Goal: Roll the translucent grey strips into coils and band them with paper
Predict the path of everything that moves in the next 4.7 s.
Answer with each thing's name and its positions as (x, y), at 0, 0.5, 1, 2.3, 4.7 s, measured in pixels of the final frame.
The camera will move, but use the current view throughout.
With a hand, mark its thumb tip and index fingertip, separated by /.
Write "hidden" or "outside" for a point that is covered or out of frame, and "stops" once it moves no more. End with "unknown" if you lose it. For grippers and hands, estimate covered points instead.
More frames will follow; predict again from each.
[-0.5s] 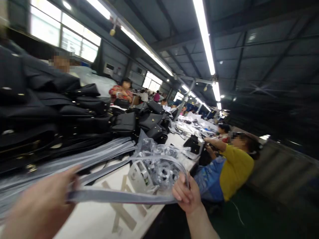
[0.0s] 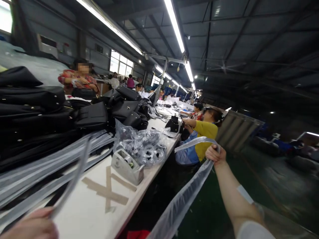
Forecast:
translucent grey strip: (208, 159) (212, 161) (165, 197) (158, 190) (135, 181)
right hand: (217, 146)/(207, 149) (208, 143)/(204, 150) (191, 187)/(195, 188) (187, 178)/(184, 177) (144, 172)/(142, 180)

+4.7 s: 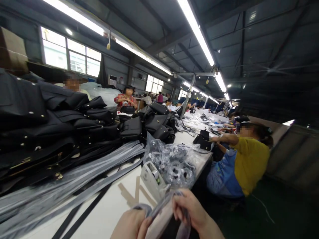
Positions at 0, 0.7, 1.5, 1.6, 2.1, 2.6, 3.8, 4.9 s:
translucent grey strip: (162, 202) (122, 217) (123, 192) (112, 191) (153, 216) (125, 198) (142, 223) (116, 195)
left hand: (153, 217)/(151, 236) (122, 193)/(127, 190) (109, 182)/(121, 184) (98, 181)/(112, 177) (146, 218)/outside (119, 181)/(129, 189) (141, 196)/(145, 224) (118, 180)/(122, 177)
right hand: (172, 194)/(170, 202) outside (153, 233)/(150, 232) outside (169, 216)/(165, 217) (155, 230)/(153, 232) (151, 218)/(145, 214) (141, 209)/(141, 210)

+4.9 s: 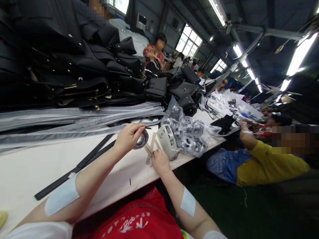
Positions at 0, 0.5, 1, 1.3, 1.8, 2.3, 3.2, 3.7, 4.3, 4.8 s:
translucent grey strip: (140, 138) (137, 136) (136, 136) (136, 135) (133, 133) (135, 135) stops
paper band strip: (149, 153) (149, 153) (149, 153) (149, 153) (144, 152) (135, 160) (133, 160) stops
left hand: (144, 128)/(146, 127) (139, 123)/(140, 123) (138, 122)/(139, 122) (137, 121)/(139, 121) (135, 120)/(136, 120) (137, 122)/(139, 122) stops
right hand: (154, 155)/(153, 155) (163, 147)/(162, 147) unknown

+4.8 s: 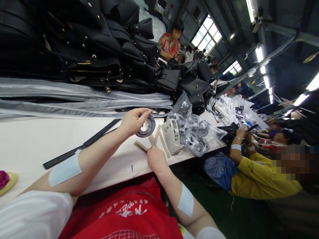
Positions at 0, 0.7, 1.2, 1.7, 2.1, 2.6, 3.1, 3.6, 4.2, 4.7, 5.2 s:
translucent grey strip: (146, 125) (149, 136) (153, 144) (157, 153) (162, 159) (165, 158) (159, 160) (162, 153) (163, 155) (166, 152) (166, 147)
paper band strip: (142, 146) (160, 142) (165, 145) (170, 149) (174, 148) (177, 148) (172, 151) (169, 154) (171, 153) (173, 152) (173, 147)
left hand: (151, 112)/(152, 112) (158, 123)/(157, 125) unknown
right hand: (151, 153)/(149, 154) (167, 146)/(166, 148) unknown

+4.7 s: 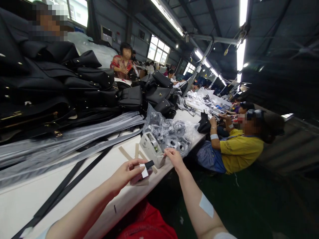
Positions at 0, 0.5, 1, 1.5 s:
translucent grey strip: (141, 173) (140, 168) (139, 166) (140, 165)
paper band strip: (144, 171) (144, 166) (141, 164) (141, 162)
left hand: (147, 166)/(149, 165) (146, 162)/(147, 161) (144, 163)/(145, 160) (143, 162)/(145, 159)
right hand: (166, 151)/(164, 156) (166, 160)/(167, 164) (145, 169)/(143, 176) (145, 171)/(142, 176)

